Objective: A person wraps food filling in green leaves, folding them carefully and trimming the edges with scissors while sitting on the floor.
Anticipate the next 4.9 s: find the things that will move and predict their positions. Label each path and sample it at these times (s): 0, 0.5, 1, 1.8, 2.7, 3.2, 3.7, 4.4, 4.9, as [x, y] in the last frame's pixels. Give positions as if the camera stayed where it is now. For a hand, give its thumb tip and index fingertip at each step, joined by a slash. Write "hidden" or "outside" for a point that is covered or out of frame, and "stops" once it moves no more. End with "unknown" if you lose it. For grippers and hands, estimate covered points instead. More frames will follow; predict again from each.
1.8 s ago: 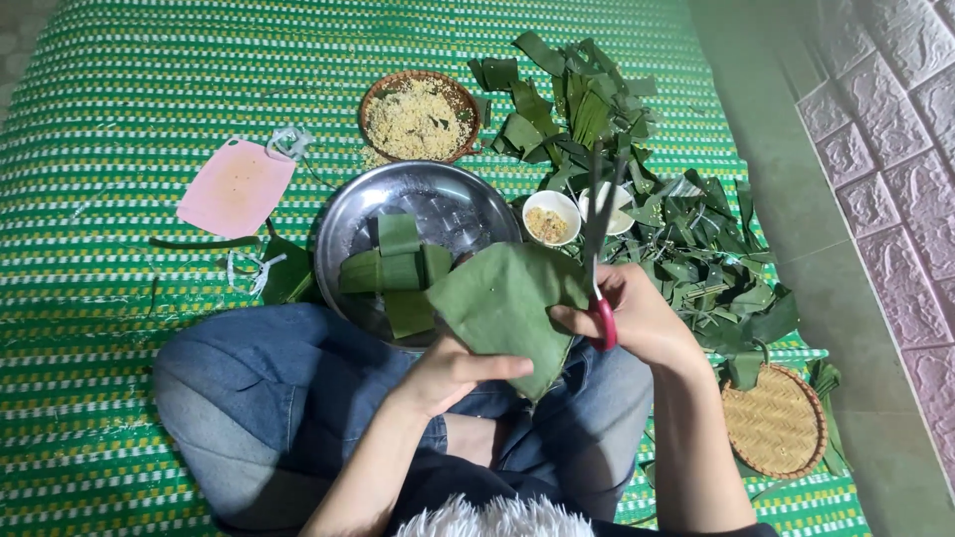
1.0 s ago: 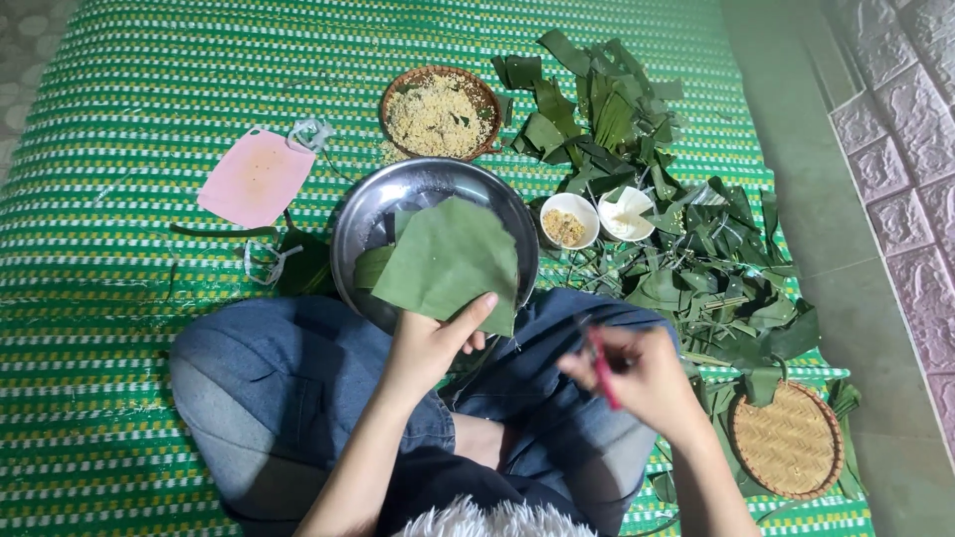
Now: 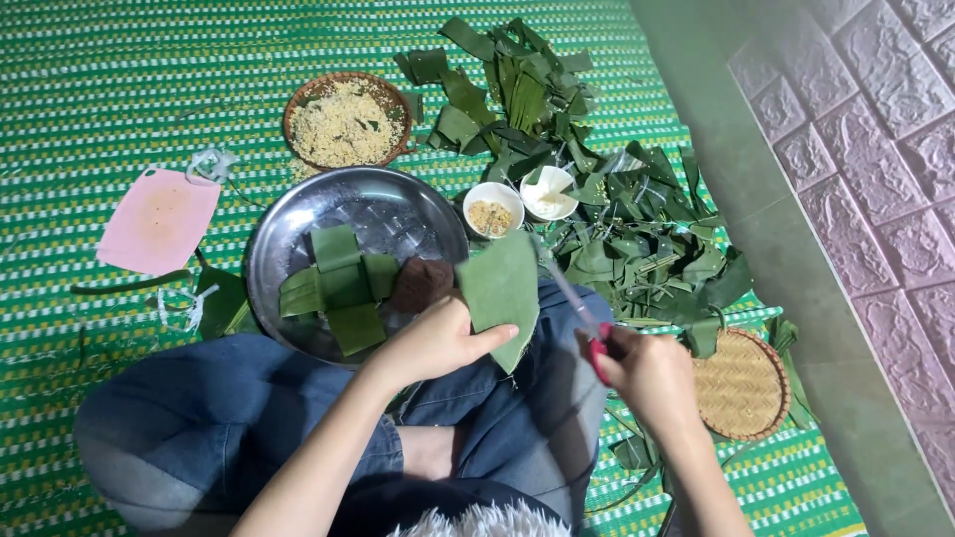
green banana leaf piece: [501, 292] [464, 243] [404, 267] [341, 306] [333, 301] [335, 301] [337, 302] stops
red-handled scissors: [583, 315] [679, 294] [653, 319] [461, 385] [468, 372] stops
left hand: [519, 333]/[480, 355] [500, 272]/[497, 291] [454, 287]/[438, 262] [398, 315]/[390, 294] [404, 325]/[391, 289] [407, 325]/[395, 289] [409, 325]/[393, 288] [413, 329]/[400, 292] [413, 329]/[400, 292]
right hand: [591, 360]/[605, 343] [658, 281]/[657, 316] [643, 302]/[626, 336] [439, 427]/[465, 431] [453, 422]/[482, 441] [456, 422]/[485, 443] stops

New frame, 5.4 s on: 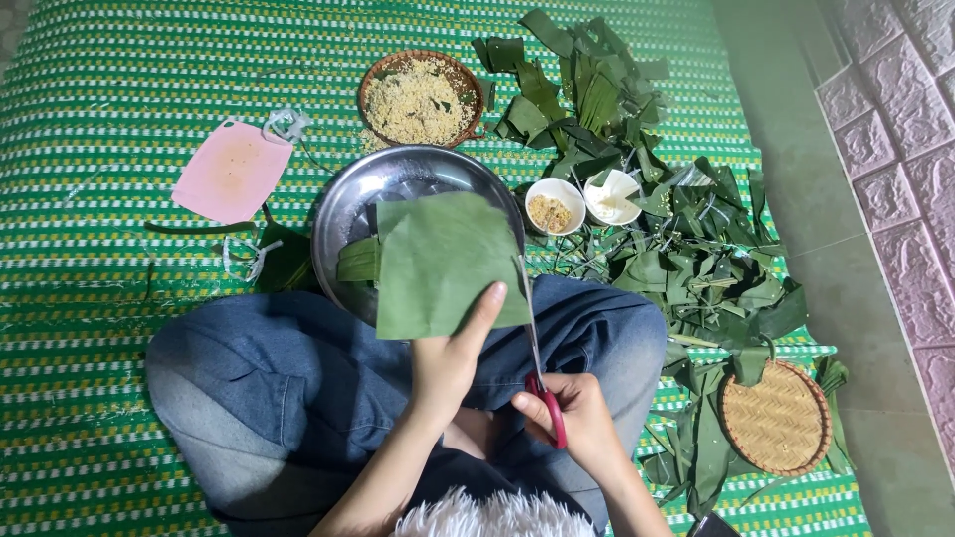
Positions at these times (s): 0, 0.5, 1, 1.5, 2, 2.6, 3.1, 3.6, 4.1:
green banana leaf piece: [449, 267] [490, 282] [490, 279] [490, 277] [489, 276] [490, 278] [489, 279] [488, 279] [541, 295]
red-handled scissors: [537, 359] [559, 352] [559, 347] [558, 346] [557, 345] [556, 344] [555, 343] [554, 343] [601, 334]
left hand: [499, 298]/[481, 276] [532, 323]/[524, 306] [531, 322]/[522, 303] [531, 320]/[522, 304] [533, 322]/[527, 302] [534, 323]/[529, 302] [535, 320]/[538, 299] [534, 320]/[533, 297] [568, 352]/[566, 329]
right hand: [515, 399]/[536, 425] [528, 387]/[536, 399] [528, 381]/[534, 399] [528, 379]/[539, 402] [529, 378]/[541, 405] [527, 377]/[546, 411] [527, 377]/[545, 410] [528, 378]/[548, 414] [575, 360]/[574, 395]

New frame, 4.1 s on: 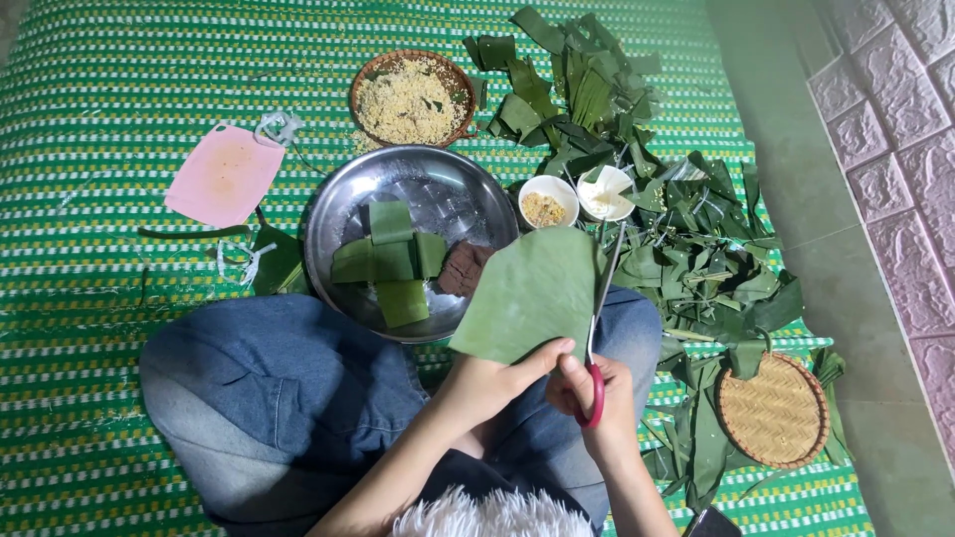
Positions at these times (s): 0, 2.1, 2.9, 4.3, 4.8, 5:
green banana leaf piece: [531, 294] [493, 276] [446, 264] [415, 266] stops
red-handled scissors: [594, 331] [584, 260] [572, 282] [489, 347] stops
right hand: [568, 358]/[568, 393] [533, 297]/[550, 329] [537, 313]/[521, 337] [487, 397]/[501, 420] stops

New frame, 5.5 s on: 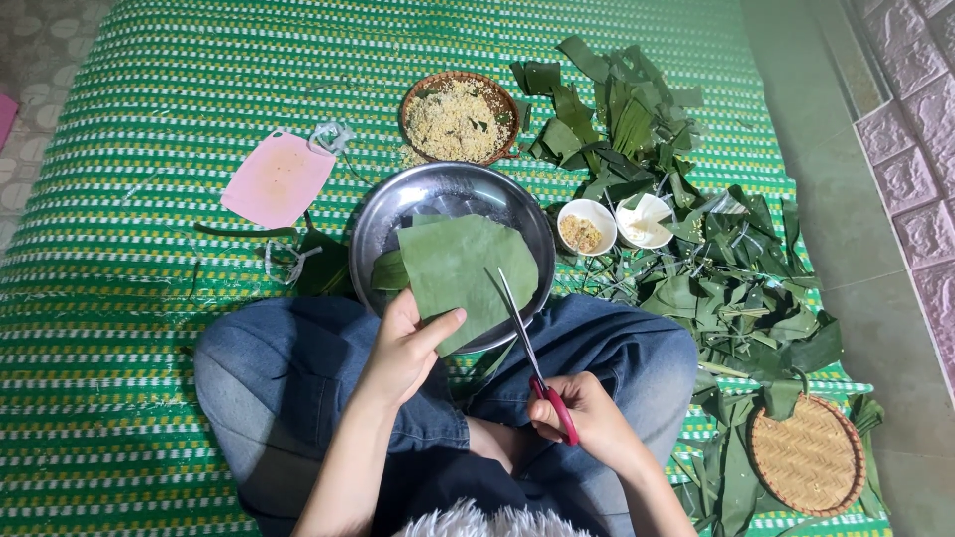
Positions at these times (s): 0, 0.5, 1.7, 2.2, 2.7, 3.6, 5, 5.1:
green banana leaf piece: [464, 276] [462, 276] [455, 279] [452, 284] [454, 286] [465, 302] [465, 310] [468, 313]
left hand: [459, 322]/[462, 282] [458, 322]/[461, 284] [459, 315]/[463, 280] [442, 302]/[450, 280] [448, 304]/[456, 283] [465, 318]/[476, 309] [465, 316]/[475, 298] [468, 319]/[478, 299]

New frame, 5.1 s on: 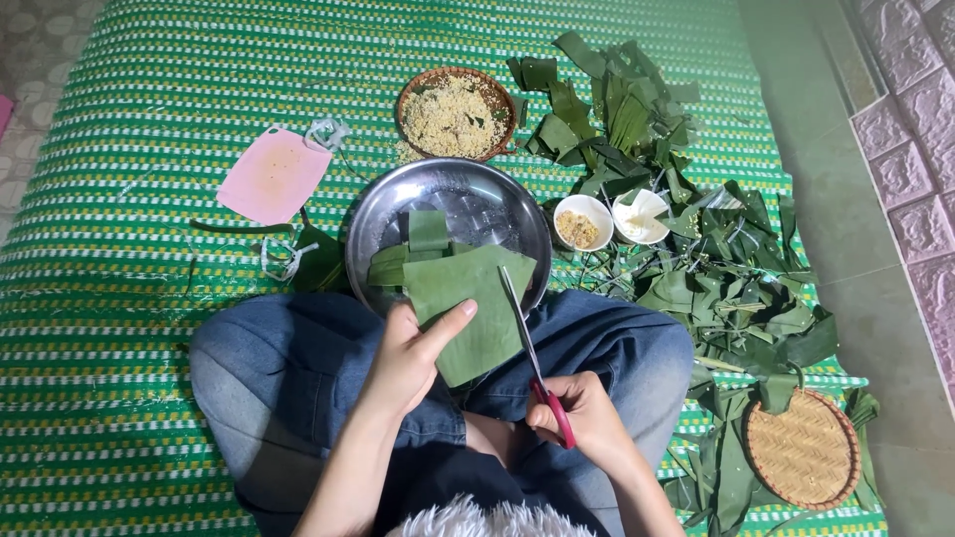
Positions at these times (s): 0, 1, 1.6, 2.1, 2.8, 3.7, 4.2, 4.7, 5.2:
green banana leaf piece: [467, 309] [471, 315] [497, 322] [664, 294] [692, 322] [588, 318] [524, 296] [504, 301] [435, 273]
red-handled scissors: [533, 358] [534, 354] [547, 344] [701, 335] [799, 333] [692, 315] [640, 290] [620, 276] [522, 374]
left hand: [466, 315]/[477, 295] [475, 318]/[485, 299] [499, 321]/[509, 300] [673, 293]/[666, 275] [712, 315]/[707, 307] [598, 304]/[603, 291] [548, 291]/[538, 260] [534, 323]/[516, 290] [471, 295]/[436, 255]
right hand: [523, 414]/[541, 434] [518, 405]/[536, 427] [537, 391]/[546, 417] [674, 355]/[675, 392] [735, 333]/[723, 358] [656, 295]/[659, 324] [582, 313]/[586, 324] [563, 298]/[575, 305] [511, 413]/[516, 423]

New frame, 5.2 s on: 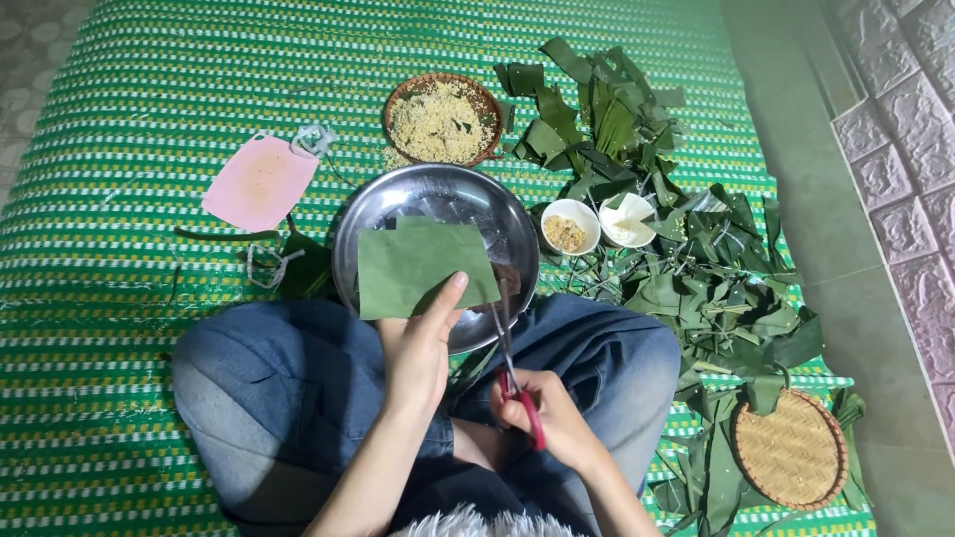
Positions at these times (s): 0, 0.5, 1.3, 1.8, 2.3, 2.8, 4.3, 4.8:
green banana leaf piece: [424, 270] [416, 279] [412, 280] [412, 279] [414, 282] stops
red-handled scissors: [510, 368] [504, 356] stops
right hand: [500, 407]/[506, 418] [487, 398]/[501, 409] stops

